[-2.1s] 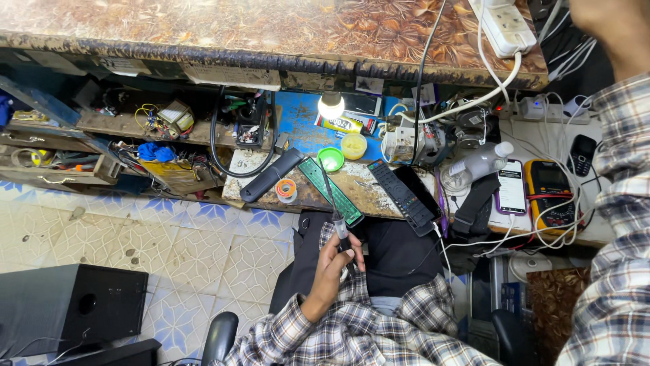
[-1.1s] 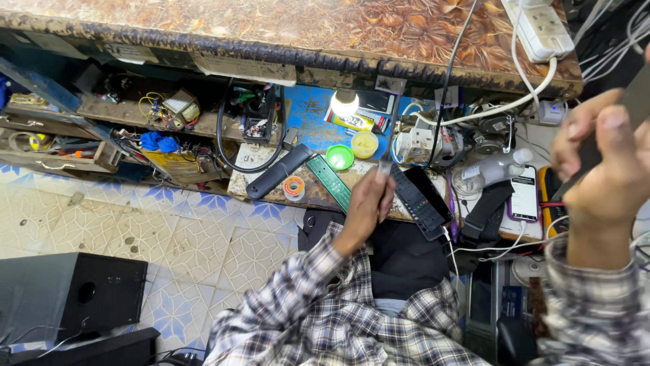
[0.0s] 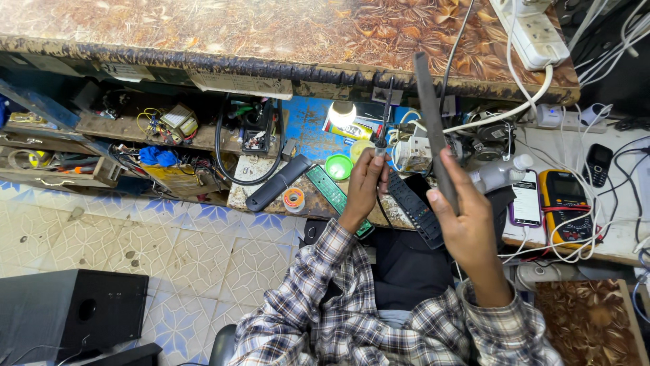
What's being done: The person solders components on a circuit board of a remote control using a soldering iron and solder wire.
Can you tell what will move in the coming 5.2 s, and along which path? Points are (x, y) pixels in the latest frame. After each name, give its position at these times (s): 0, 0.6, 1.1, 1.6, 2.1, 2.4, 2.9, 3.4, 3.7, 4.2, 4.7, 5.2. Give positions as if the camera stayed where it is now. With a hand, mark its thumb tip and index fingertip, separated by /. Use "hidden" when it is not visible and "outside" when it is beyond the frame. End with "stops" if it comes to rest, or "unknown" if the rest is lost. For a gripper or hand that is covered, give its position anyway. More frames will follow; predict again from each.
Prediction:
flat metal file: (434, 127) (392, 81) (394, 104) (404, 110) (408, 75) (399, 97) (403, 120) (409, 70) (401, 97) (418, 86) (447, 145) (444, 148)
left hand: (378, 157)/(389, 159) (376, 156)/(386, 161) (372, 156)/(386, 163) (373, 155)/(384, 159) (375, 156)/(388, 161) (378, 157)/(390, 164) (377, 154)/(387, 163) (376, 156)/(386, 165) (379, 157)/(387, 165) (370, 157)/(384, 158) (375, 159)/(387, 166) (384, 159)/(373, 159)
right hand: (438, 189)/(451, 147) (391, 148)/(395, 106) (394, 169)/(398, 126) (403, 175)/(409, 132) (403, 145)/(409, 101) (396, 171)/(399, 129) (400, 192)/(408, 148) (403, 144)/(414, 100) (397, 170)/(405, 128) (412, 149)/(420, 101) (441, 204)/(458, 168) (439, 209)/(451, 173)

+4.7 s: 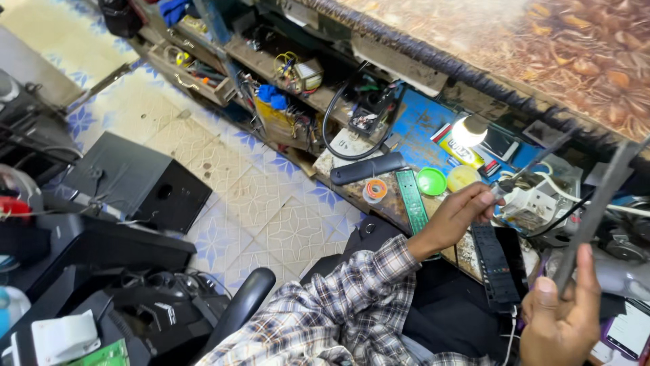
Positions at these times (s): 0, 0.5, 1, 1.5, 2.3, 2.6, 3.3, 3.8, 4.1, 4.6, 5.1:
flat metal file: (590, 222) (587, 223) (569, 204) (562, 159) (607, 114) (558, 147) (590, 106) (568, 139) (606, 145) (601, 129) (576, 185)
left hand: (489, 196)/(497, 209) (499, 200)/(484, 195) (505, 200)/(498, 198) (492, 199)/(489, 180) (500, 201)/(499, 191) (496, 201)/(499, 200) (498, 202)/(504, 205) (493, 198)/(502, 214) (487, 195)/(495, 219) (496, 199)/(492, 202) (495, 196)/(495, 200)
right hand: (545, 278)/(588, 251) (544, 282)/(579, 253) (529, 258)/(562, 229) (521, 219)/(550, 185) (541, 185)/(589, 146) (518, 214)/(548, 179) (548, 182)/(580, 139) (532, 209)/(562, 166) (553, 208)/(595, 166) (551, 191)/(590, 150) (529, 241)/(566, 206)

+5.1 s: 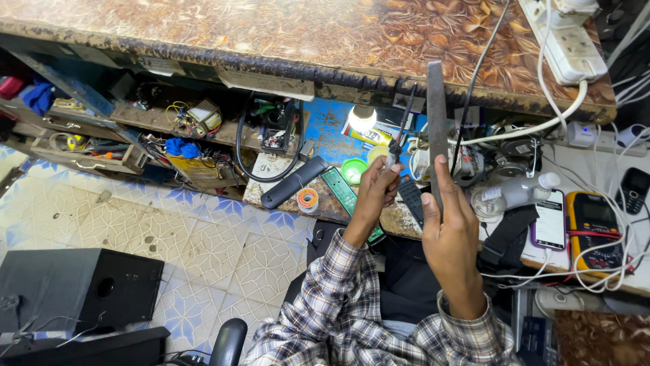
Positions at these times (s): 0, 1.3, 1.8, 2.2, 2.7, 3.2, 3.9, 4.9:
soldering iron: (395, 148) (380, 167) (316, 206) (322, 207) (354, 222) (417, 229) (444, 252) (449, 261)
flat metal file: (438, 134) (472, 57) hidden hidden hidden hidden hidden hidden
orange solder wire spool: (308, 198) (308, 198) (308, 198) (308, 198) (308, 198) (308, 198) (304, 201) (353, 263)
left hand: (396, 165)/(400, 168) (377, 181)/(387, 178) (321, 220)/(341, 213) (329, 222)/(342, 216) (364, 231)/(374, 224) (409, 262)/(409, 237) (327, 204)/(291, 191) (376, 270)/(367, 262)
right hand: (427, 194)/(438, 154) (464, 104)/(480, 62) unknown

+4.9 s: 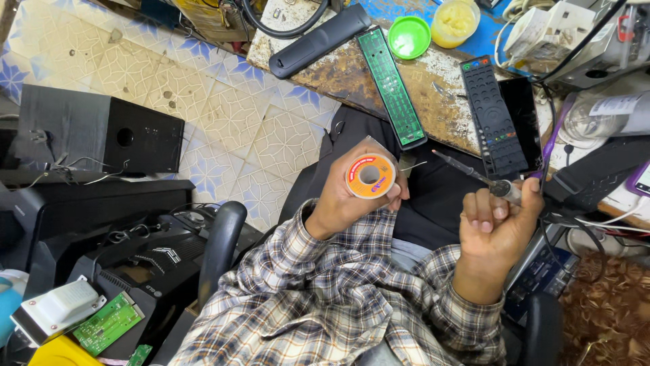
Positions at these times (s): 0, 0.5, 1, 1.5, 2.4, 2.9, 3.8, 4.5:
soldering iron: (500, 188) (499, 195) (499, 196) (498, 196) (494, 199) (505, 220) (501, 214) (581, 4)
orange solder wire spool: (370, 175) (367, 171) (371, 172) (372, 170) (368, 169) (357, 167) (358, 163) (343, 139)
left hand: (400, 190)/(391, 175) (400, 187)/(390, 167) (403, 187)/(393, 168) (404, 184)/(392, 169) (396, 185)/(388, 171) (387, 185)/(380, 171) (388, 179)/(379, 165) (368, 147)/(357, 137)
right hand: (536, 184)/(515, 197) (525, 193)/(516, 200) (526, 196)/(519, 203) (524, 195)/(519, 203) (526, 197)/(516, 201) (528, 246)/(533, 240) (523, 242)/(530, 236) (503, 51)/outside

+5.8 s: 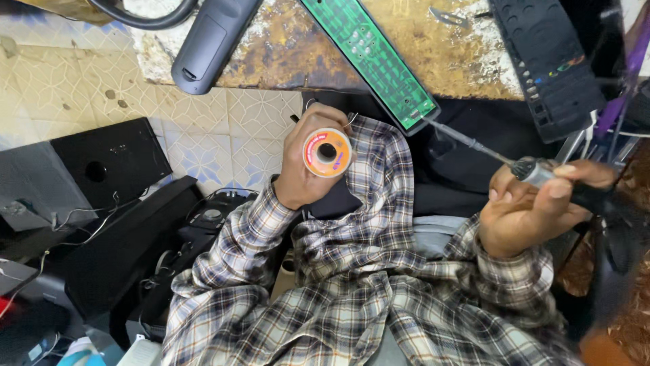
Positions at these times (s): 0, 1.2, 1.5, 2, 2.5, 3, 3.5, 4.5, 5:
soldering iron: (524, 169) (529, 208) (527, 207) (539, 212) (539, 213) (535, 207) (547, 208) (550, 208) (537, 201)
orange solder wire spool: (326, 153) (288, 69) stops
left hand: (353, 152)/(345, 138) (405, 150)/(402, 100) (401, 136)/(401, 90) stops
right hand: (558, 184)/(561, 171) (549, 227)/(565, 238) (545, 229)/(561, 232) (556, 243)/(577, 250) (556, 243)/(556, 236) (561, 239)/(572, 243) (563, 237)/(581, 241) (574, 230)/(591, 237) (568, 227)/(579, 236)

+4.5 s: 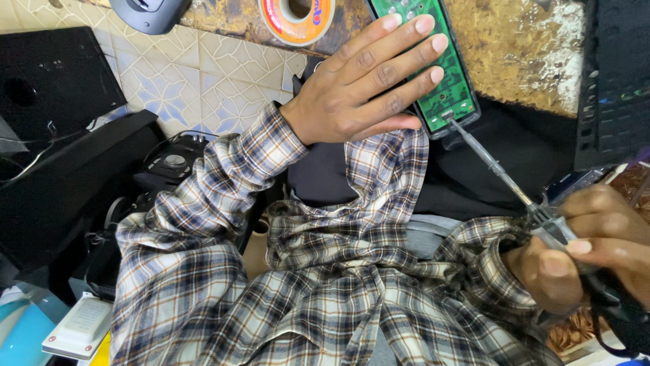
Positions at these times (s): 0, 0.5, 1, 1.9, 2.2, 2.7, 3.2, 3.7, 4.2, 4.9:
right hand: (562, 245)/(574, 253) (568, 251)/(574, 259) (569, 250)/(571, 256) (563, 240)/(568, 253) (555, 243)/(562, 262) (553, 249)/(561, 250) (559, 238)/(568, 262) (554, 235)/(575, 252) (573, 243)/(585, 249) (555, 242)/(565, 251)

